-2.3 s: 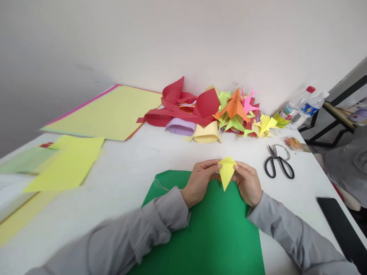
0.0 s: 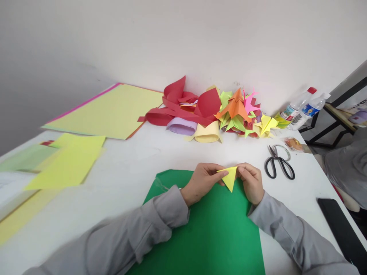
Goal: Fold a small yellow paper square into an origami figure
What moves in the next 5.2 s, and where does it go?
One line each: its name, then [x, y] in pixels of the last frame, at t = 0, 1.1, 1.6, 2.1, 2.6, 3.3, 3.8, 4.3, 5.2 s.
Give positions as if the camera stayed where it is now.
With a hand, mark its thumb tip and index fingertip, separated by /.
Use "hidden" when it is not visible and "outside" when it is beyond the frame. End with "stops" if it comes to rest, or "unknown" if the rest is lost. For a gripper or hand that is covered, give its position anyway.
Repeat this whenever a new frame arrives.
small folded yellow origami paper: [229, 177] [230, 180] [230, 185] [228, 185] [229, 183] [226, 189] [227, 188] [226, 187] [227, 184]
left hand: [232, 173]/[232, 175] [229, 171]/[228, 181] [232, 174]/[230, 182] [231, 173]/[229, 181] [230, 171]/[227, 177] [231, 176]/[224, 182] [231, 174]/[226, 180] [232, 177]/[224, 184] [235, 184]/[229, 183]
right hand: [238, 168]/[233, 171] [235, 168]/[236, 176] [231, 172]/[234, 178] [231, 171]/[233, 177] [233, 170]/[234, 177] [231, 174]/[233, 192] [233, 171]/[235, 189] [230, 173]/[236, 192] [232, 171]/[236, 187]

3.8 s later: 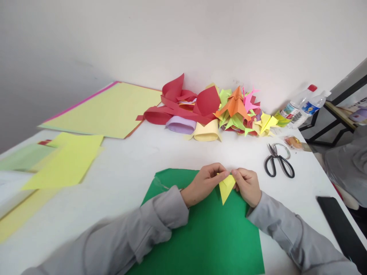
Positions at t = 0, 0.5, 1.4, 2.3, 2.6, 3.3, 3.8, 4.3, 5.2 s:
small folded yellow origami paper: [227, 186] [225, 186] [227, 183] [228, 185] [227, 188] [226, 182] [226, 179] [225, 178] [225, 174]
left hand: [230, 173]/[225, 179] [231, 175]/[224, 183] [235, 183]/[228, 182] [234, 180]/[221, 185] [229, 174]/[223, 183] [226, 168]/[222, 177] [225, 165]/[221, 176] [226, 165]/[222, 173] [232, 175]/[231, 182]
right hand: [233, 170]/[234, 188] [229, 172]/[236, 191] [231, 170]/[236, 186] [231, 172]/[234, 188] [230, 173]/[235, 189] [223, 181]/[230, 189] [222, 180]/[228, 184] [228, 174]/[229, 184] [234, 169]/[231, 180]

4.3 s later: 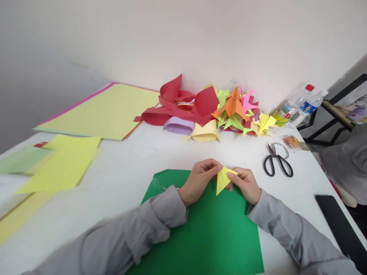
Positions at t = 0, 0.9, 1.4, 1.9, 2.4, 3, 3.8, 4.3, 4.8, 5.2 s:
small folded yellow origami paper: [224, 178] [224, 174] [225, 175] [227, 177] [234, 180] [226, 180] [229, 180] [225, 178] [228, 177] [224, 178]
left hand: [224, 165]/[221, 173] [231, 175]/[230, 182] [231, 176]/[230, 174] [234, 184]/[231, 178] [231, 174]/[229, 178] [224, 166]/[223, 173] [229, 169]/[219, 186] [223, 167]/[227, 163] [225, 171]/[227, 170] [224, 168]/[222, 173]
right hand: [227, 174]/[228, 184] [233, 169]/[230, 180] [230, 173]/[228, 168] [234, 166]/[232, 178] [235, 165]/[232, 172] [232, 170]/[236, 182] [235, 166]/[237, 172] [232, 168]/[229, 167] [236, 168]/[231, 168] [239, 165]/[236, 177]

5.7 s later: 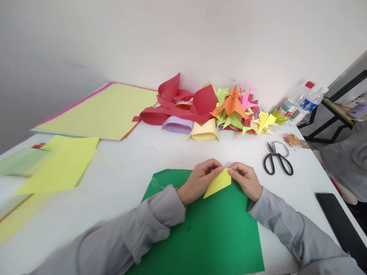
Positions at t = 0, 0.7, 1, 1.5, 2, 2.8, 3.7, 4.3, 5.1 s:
small folded yellow origami paper: [220, 182] [231, 176] [230, 181] [229, 183] [228, 178] [225, 170] [226, 167] [227, 167] [229, 175]
left hand: [225, 168]/[223, 173] [227, 177]/[228, 168] [227, 173]/[223, 177] [224, 177]/[228, 176] [223, 174]/[228, 170] [220, 164]/[221, 162] [225, 175]/[226, 156] [227, 176]/[228, 157] [227, 177]/[228, 164]
right hand: [229, 171]/[229, 175] [237, 161]/[235, 167] [233, 165]/[233, 170] [233, 165]/[232, 168] [236, 163]/[230, 170] [230, 167]/[231, 164] [227, 171]/[230, 159] [228, 170]/[230, 155] [233, 166]/[232, 151]

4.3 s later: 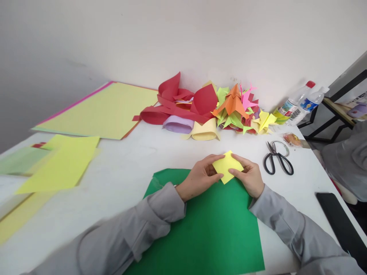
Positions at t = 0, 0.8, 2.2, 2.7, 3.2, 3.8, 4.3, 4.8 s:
small folded yellow origami paper: [228, 167] [229, 175] [224, 177] [226, 169] [227, 167] [227, 166] stops
left hand: [227, 175]/[229, 157] [227, 177]/[229, 163] [221, 162]/[217, 161] [215, 160]/[218, 154] [218, 163]/[221, 159] [219, 162]/[221, 158] [222, 166]/[222, 158] [224, 169]/[223, 157]
right hand: [229, 170]/[230, 154] [233, 165]/[233, 150] [234, 166]/[230, 159] [237, 161]/[234, 155] [239, 159]/[235, 156] [234, 170]/[232, 161] [235, 168]/[234, 160] [236, 167]/[234, 159]

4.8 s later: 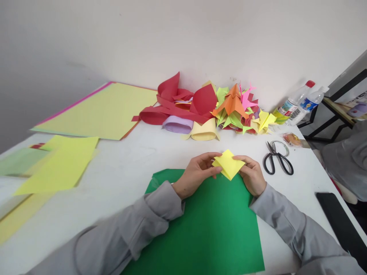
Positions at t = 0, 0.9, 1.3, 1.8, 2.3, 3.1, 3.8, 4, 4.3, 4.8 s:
small folded yellow origami paper: [229, 164] [227, 168] [226, 172] [225, 174] [223, 170] [217, 177] [217, 179] [217, 178] [221, 174] [224, 171]
left hand: [224, 169]/[223, 157] [220, 176]/[222, 163] [213, 174]/[220, 168] [217, 170]/[217, 174] [216, 167]/[218, 167] [224, 163]/[226, 167] [224, 169]/[226, 171] [223, 165]/[223, 169] [214, 161]/[213, 169] [214, 167]/[218, 170]
right hand: [236, 167]/[234, 159] [234, 170]/[232, 162] [233, 170]/[230, 162] [239, 172]/[231, 162] [220, 187]/[219, 181] [211, 203]/[213, 192] [211, 202]/[213, 189] [211, 202]/[213, 187] [212, 196]/[215, 176] [215, 192]/[216, 175]

